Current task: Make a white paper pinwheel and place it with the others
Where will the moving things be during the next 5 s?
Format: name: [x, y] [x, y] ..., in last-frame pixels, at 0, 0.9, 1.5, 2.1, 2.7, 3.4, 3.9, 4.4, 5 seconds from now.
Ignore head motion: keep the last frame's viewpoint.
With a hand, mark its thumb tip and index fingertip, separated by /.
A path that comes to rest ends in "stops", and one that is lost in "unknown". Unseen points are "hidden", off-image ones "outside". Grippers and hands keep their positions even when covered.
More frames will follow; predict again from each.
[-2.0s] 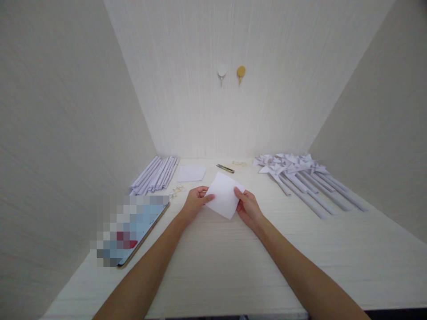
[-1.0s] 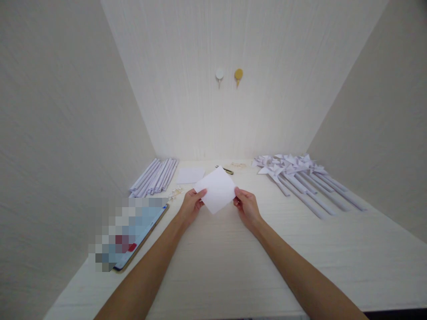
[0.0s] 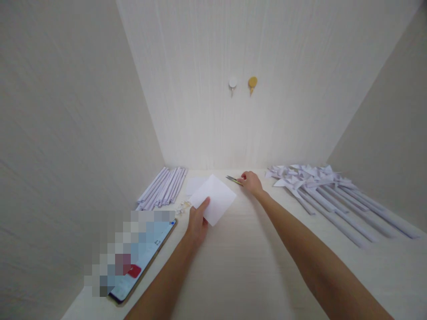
white paper square: [213, 199] [212, 198] [212, 194] stops
small thread snips: [236, 180] [237, 176] [242, 216] [236, 224] [234, 225] [238, 222] [237, 222] [237, 222] [238, 226]
left hand: [209, 198]/[204, 192] [208, 196]/[205, 194] [221, 204]/[218, 204] [217, 202]/[214, 198] [220, 203]/[218, 200] [222, 204]/[221, 202] [222, 204]/[221, 202] [222, 205]/[220, 201] [219, 202]/[216, 198]
right hand: [237, 179]/[239, 180] [237, 178]/[237, 177] [243, 209]/[235, 220] [234, 216]/[230, 229] [233, 218]/[229, 232] [237, 214]/[231, 228] stops

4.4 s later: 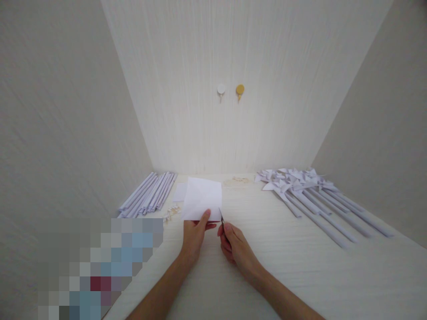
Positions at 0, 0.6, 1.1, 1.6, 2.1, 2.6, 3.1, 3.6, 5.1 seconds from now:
small thread snips: [223, 228] [225, 231] [226, 232] [225, 232] [225, 234] [224, 236] stops

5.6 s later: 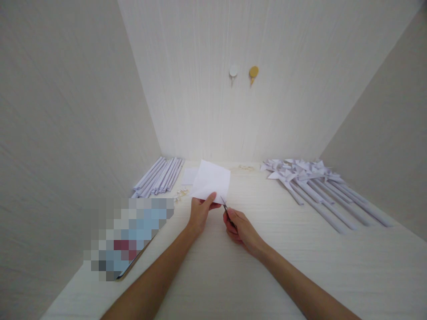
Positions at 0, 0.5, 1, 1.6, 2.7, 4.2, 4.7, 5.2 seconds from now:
white paper square: [211, 182] [212, 182] [213, 184] [215, 185] [218, 187] [221, 189] [222, 189] [204, 181]
left hand: [217, 192]/[216, 191] [217, 193]/[216, 191] [219, 194]/[217, 193] [220, 196]/[218, 192] [221, 196]/[219, 190] [222, 198]/[222, 192] [223, 199]/[223, 194] [209, 189]/[206, 186]

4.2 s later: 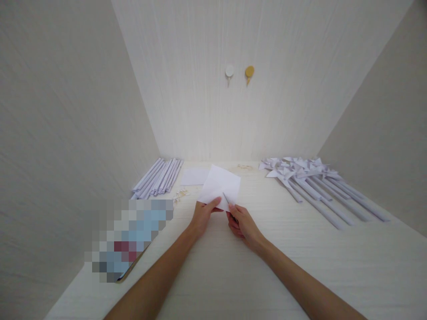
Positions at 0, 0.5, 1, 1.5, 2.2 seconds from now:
white paper square: [220, 188] [220, 189] [203, 181] [218, 190] [223, 185]
small thread snips: [232, 209] [232, 209] [231, 210] [242, 198] [236, 200]
left hand: [221, 198]/[221, 192] [222, 199]/[222, 193] [208, 189]/[205, 186] [212, 192]/[212, 192] [222, 195]/[222, 197]
right hand: [227, 202]/[230, 217] [226, 202]/[232, 218] [229, 202]/[228, 215] [240, 197]/[234, 200] [235, 198]/[228, 204]

